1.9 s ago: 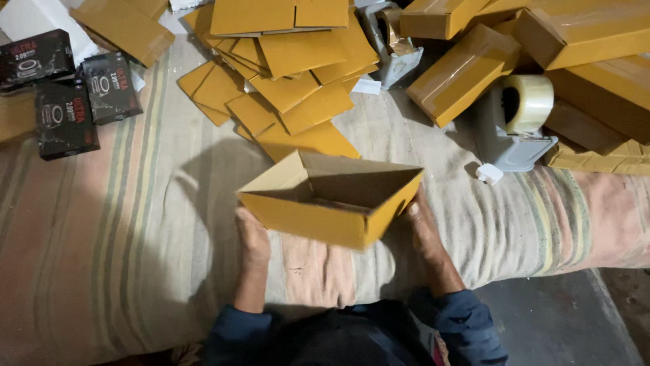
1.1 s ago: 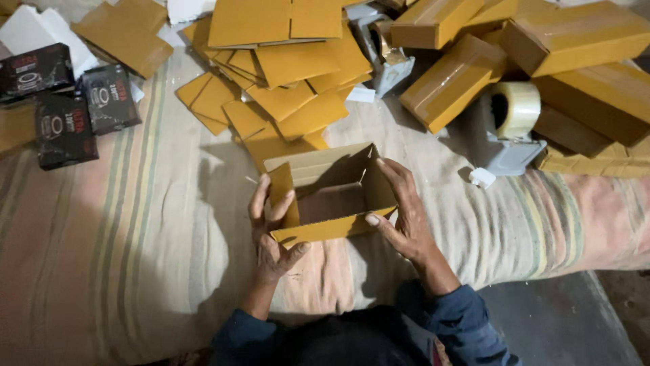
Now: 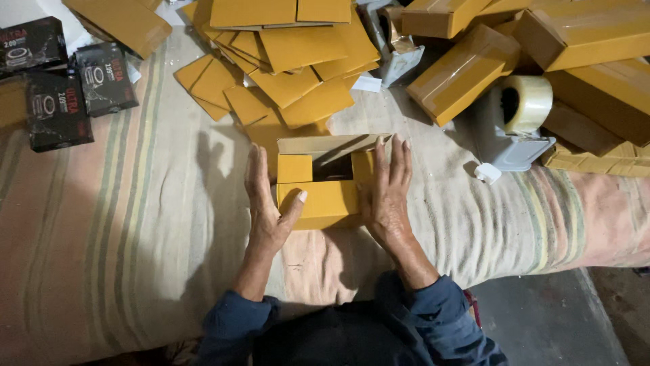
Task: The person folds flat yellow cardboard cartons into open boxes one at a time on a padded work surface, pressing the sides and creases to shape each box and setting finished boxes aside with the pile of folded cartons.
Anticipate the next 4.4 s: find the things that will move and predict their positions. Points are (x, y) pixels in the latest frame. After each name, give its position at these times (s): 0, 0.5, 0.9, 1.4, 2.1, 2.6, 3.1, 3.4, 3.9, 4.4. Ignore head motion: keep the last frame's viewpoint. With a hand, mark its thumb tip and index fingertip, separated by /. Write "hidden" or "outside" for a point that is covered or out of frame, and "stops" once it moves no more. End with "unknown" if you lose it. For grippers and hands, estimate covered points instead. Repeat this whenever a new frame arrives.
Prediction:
left hand: (301, 193)/(257, 154) (296, 193)/(289, 167) (280, 196)/(280, 166) (262, 196)/(276, 162) (294, 168)/(290, 141) (285, 170)/(278, 144) (347, 171)/(333, 146) (295, 171)/(278, 149) (288, 159)/(274, 144) (307, 162)/(296, 140)
right hand: (363, 184)/(379, 142) (313, 196)/(327, 153) (306, 196)/(322, 154) (268, 191)/(285, 148) (355, 167)/(376, 144) (342, 171)/(363, 141) (351, 168)/(362, 152) (343, 171)/(358, 153) (352, 170)/(361, 152) (356, 168)/(363, 152)

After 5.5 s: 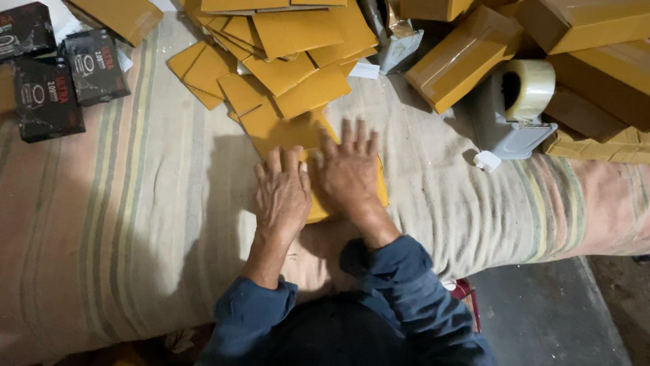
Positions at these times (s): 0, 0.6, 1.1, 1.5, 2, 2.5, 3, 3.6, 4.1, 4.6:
yellow cardboard carton: (325, 183) (323, 185) (322, 186) (318, 186) (331, 191) (329, 189) (328, 195) stops
left hand: (305, 171)/(296, 148) (303, 167)/(294, 151) (302, 169)/(293, 152) (287, 186)/(267, 162) (303, 246)/(294, 196) (299, 196)/(262, 158) (290, 202)/(290, 178) (272, 197)/(267, 173) (338, 187)/(332, 161) (333, 172)/(326, 169)
right hand: (313, 158)/(325, 127) (337, 160)/(349, 131) (318, 170)/(339, 136) (354, 182)/(359, 154) (379, 244)/(370, 186) (378, 190)/(390, 148) (334, 196)/(353, 162) (352, 180)/(369, 150) (351, 187)/(363, 157) (348, 183)/(360, 161)

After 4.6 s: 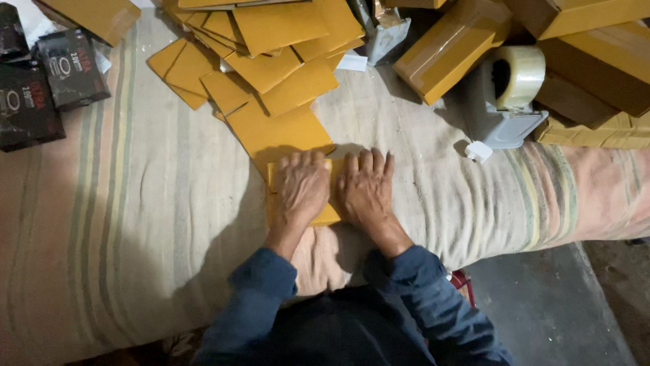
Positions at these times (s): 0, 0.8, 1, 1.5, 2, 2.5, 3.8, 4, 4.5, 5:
left hand: (325, 168)/(318, 165) (303, 168)/(297, 168) (307, 165)/(300, 166) (308, 169)/(303, 165) (312, 167)/(308, 166) (320, 198)/(310, 159) (305, 231)/(297, 177) (316, 227)/(315, 172) (322, 198)/(299, 164) (302, 188)/(294, 157)
right hand: (341, 179)/(352, 156) (311, 171)/(318, 168) (318, 165)/(328, 166) (314, 170)/(319, 163) (318, 167)/(322, 161) (316, 183)/(322, 152) (341, 227)/(351, 163) (324, 208)/(322, 162) (335, 198)/(349, 158) (303, 171)/(306, 164)

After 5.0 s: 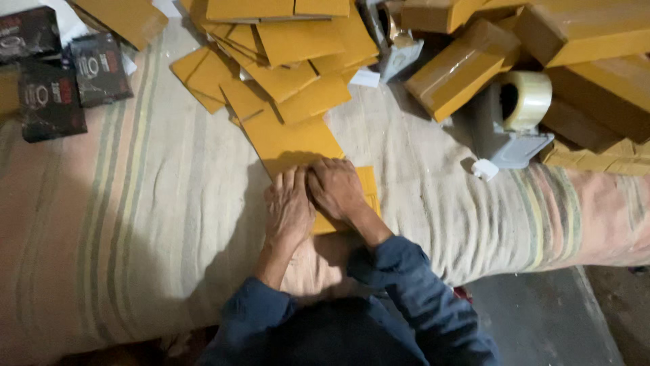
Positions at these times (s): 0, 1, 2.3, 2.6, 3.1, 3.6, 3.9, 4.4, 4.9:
left hand: (309, 195)/(303, 165) (300, 180)/(294, 173) (318, 174)/(312, 170) (316, 173)/(311, 172) (314, 171)/(308, 170) (320, 177)/(320, 167) (330, 255)/(329, 187) (318, 242)/(311, 183) (313, 216)/(307, 184)
right hand: (311, 179)/(314, 172) (318, 176)/(326, 175) (339, 172)/(343, 169) (333, 185)/(335, 169) (341, 170)/(346, 163) (343, 184)/(349, 176) (333, 250)/(335, 178) (341, 239)/(348, 176) (343, 214)/(357, 174)

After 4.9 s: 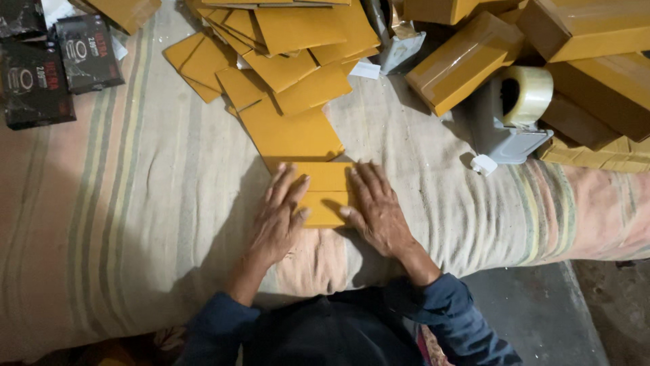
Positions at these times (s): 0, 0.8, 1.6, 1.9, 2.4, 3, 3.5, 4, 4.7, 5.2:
yellow cardboard carton: (280, 121) (280, 121) (280, 121) (280, 121) (280, 121) (286, 125) (289, 165) (341, 185) (340, 188) (333, 198)
left hand: (311, 209)/(305, 177) (308, 185)/(281, 171) (306, 190)/(282, 179) (300, 187)/(285, 184) (298, 195)/(286, 184) (287, 160)/(294, 164) (277, 222)/(281, 213) (255, 245)/(241, 247) (231, 177)/(254, 178) (301, 185)/(295, 156)
right hand: (341, 208)/(356, 167) (347, 193)/(383, 156) (321, 187)/(348, 151) (342, 177)/(363, 147) (372, 178)/(380, 159) (164, 300)/(160, 264) (345, 213)/(356, 187) (397, 188)/(398, 175) (419, 182)/(425, 157) (366, 203)/(363, 168)

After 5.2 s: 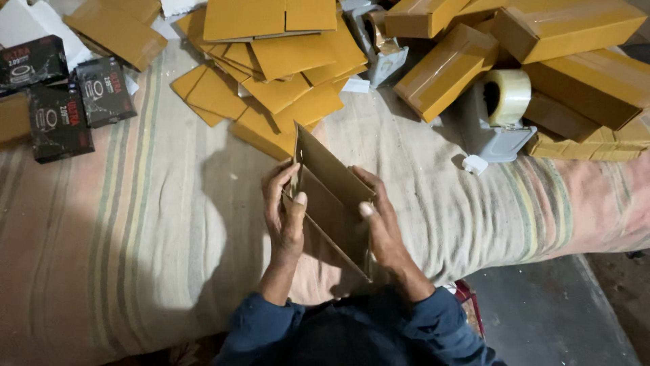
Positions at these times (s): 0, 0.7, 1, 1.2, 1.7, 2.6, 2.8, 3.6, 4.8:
yellow cardboard carton: (330, 203) (335, 191) (342, 192) (335, 192) (334, 193) (332, 199) (328, 179) (326, 184) (318, 188)
left hand: (300, 195)/(294, 168) (319, 220)/(296, 211) (313, 218)/(304, 202) (312, 223)/(273, 186) (305, 199)/(275, 150) (287, 192)/(285, 167) (281, 177)/(277, 150) (267, 171)/(269, 156) (296, 157)/(282, 141)
right hand: (364, 208)/(360, 176) (374, 148)/(380, 147) (406, 148)/(411, 139) (401, 199)/(396, 181) (374, 192)/(395, 155) (366, 195)/(384, 164) (366, 173)/(383, 140) (289, 176)/(296, 144) (352, 174)/(361, 141)

